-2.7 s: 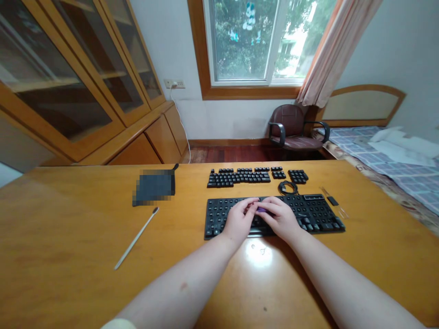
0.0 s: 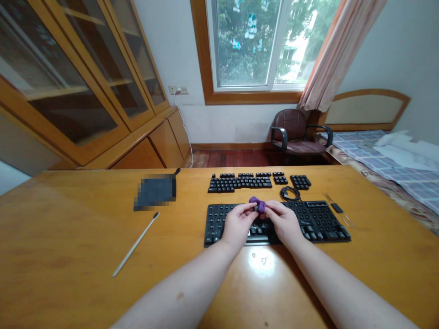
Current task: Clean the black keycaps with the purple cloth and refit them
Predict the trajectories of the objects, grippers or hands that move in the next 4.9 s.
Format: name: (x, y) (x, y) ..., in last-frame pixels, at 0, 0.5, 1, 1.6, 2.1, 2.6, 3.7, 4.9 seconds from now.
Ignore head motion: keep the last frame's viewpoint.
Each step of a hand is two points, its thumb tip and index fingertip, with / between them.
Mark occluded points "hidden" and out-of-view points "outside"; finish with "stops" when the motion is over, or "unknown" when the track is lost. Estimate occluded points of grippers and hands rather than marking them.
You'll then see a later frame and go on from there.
purple cloth: (259, 206) (259, 207) (259, 207) (256, 211) (257, 209) hidden (270, 218) hidden
black keycap: (256, 208) (257, 211) (258, 212) hidden hidden (254, 209) (255, 213) (246, 227)
left hand: (259, 213)/(257, 206) (260, 213)/(258, 210) (260, 216)/(258, 208) (258, 219)/(260, 215) (259, 218)/(259, 213) (256, 214)/(253, 204) (253, 210)/(254, 205) (241, 205)/(243, 204)
right hand: (264, 210)/(259, 209) (262, 212)/(260, 212) (264, 211)/(261, 211) (258, 219)/(262, 212) (261, 214)/(262, 213) unknown

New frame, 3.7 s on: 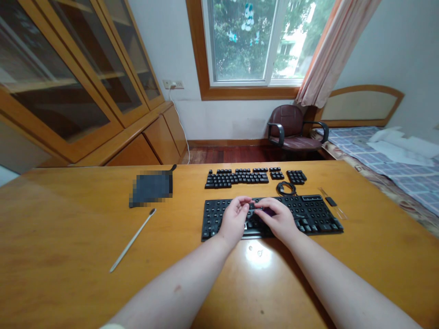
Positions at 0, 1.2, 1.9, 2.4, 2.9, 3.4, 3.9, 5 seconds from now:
black keycap: (252, 207) (243, 222) (243, 222) stops
left hand: (249, 205)/(250, 200) (237, 200)/(240, 199) (237, 200)/(240, 199) (238, 201)/(241, 200) (237, 200)/(240, 199) (230, 197)/(232, 196) (221, 176)/(222, 173) (229, 191)/(231, 188)
right hand: (257, 211)/(255, 207) (251, 228)/(243, 223) (248, 228)/(242, 225) (249, 228)/(245, 230) (263, 208)/(255, 207) (274, 198)/(266, 197) (275, 194)/(268, 196) (272, 194)/(266, 197)

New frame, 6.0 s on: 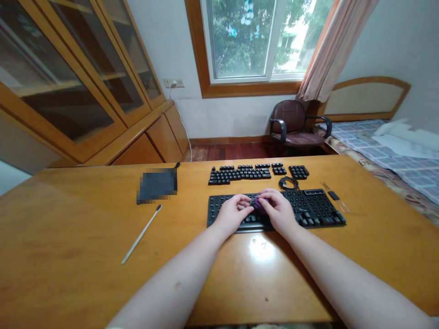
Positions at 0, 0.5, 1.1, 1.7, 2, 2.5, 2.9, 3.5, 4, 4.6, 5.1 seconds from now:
right hand: (261, 200)/(259, 200) (261, 201)/(259, 201) (262, 203)/(262, 202) (255, 208)/(256, 204) (254, 208)/(256, 202) (257, 206)/(256, 201) (258, 205)/(259, 202) (257, 208)/(253, 202) (255, 214)/(254, 206) (256, 211)/(253, 204) (257, 207)/(258, 207)

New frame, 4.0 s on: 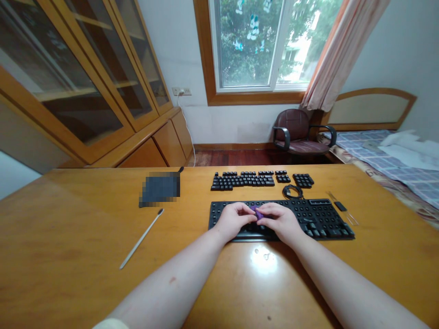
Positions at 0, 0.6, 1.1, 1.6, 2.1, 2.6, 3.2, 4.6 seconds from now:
left hand: (257, 219)/(253, 217) (257, 218)/(252, 215) (257, 216)/(253, 213) (256, 215)/(252, 209) (255, 215)/(254, 208) (255, 212)/(252, 209) (255, 213)/(253, 208) (256, 217)/(251, 213)
right hand: (257, 222)/(257, 213) (258, 219)/(255, 211) (260, 214)/(261, 215) (262, 212)/(258, 212) (261, 212)/(258, 207) (260, 214)/(256, 207) (261, 212)/(257, 209) (257, 220)/(257, 215)

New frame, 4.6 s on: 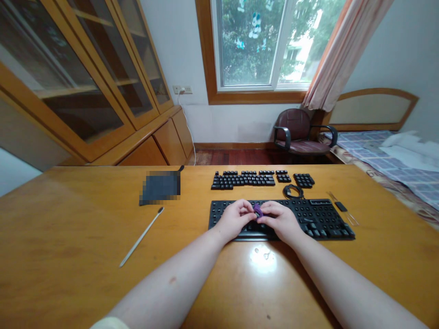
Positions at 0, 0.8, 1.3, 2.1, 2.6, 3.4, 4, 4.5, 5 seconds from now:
left hand: (257, 216)/(251, 212) (257, 213)/(255, 208) (256, 215)/(255, 205) (254, 216)/(259, 208) (254, 218)/(260, 211) (253, 214)/(254, 207) (250, 213)/(252, 205) (245, 222)/(246, 214) (247, 239)/(243, 225)
right hand: (257, 220)/(258, 214) (259, 214)/(258, 216) (264, 208)/(259, 211) (258, 215)/(259, 210) (259, 213)/(259, 216) (272, 203)/(270, 206) stops

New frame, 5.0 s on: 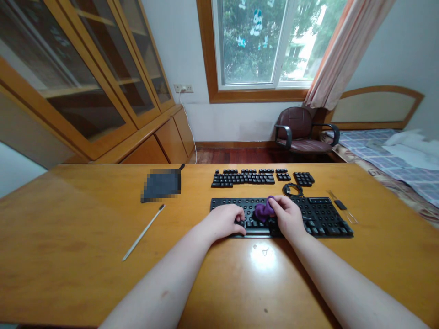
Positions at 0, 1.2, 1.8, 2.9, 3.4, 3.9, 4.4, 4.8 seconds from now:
left hand: (246, 235)/(243, 222) (244, 222)/(247, 220) (245, 223)/(247, 222) (245, 223)/(248, 223) (245, 227)/(246, 223) (245, 225)/(247, 206) (234, 200)/(235, 199) (227, 191)/(228, 188)

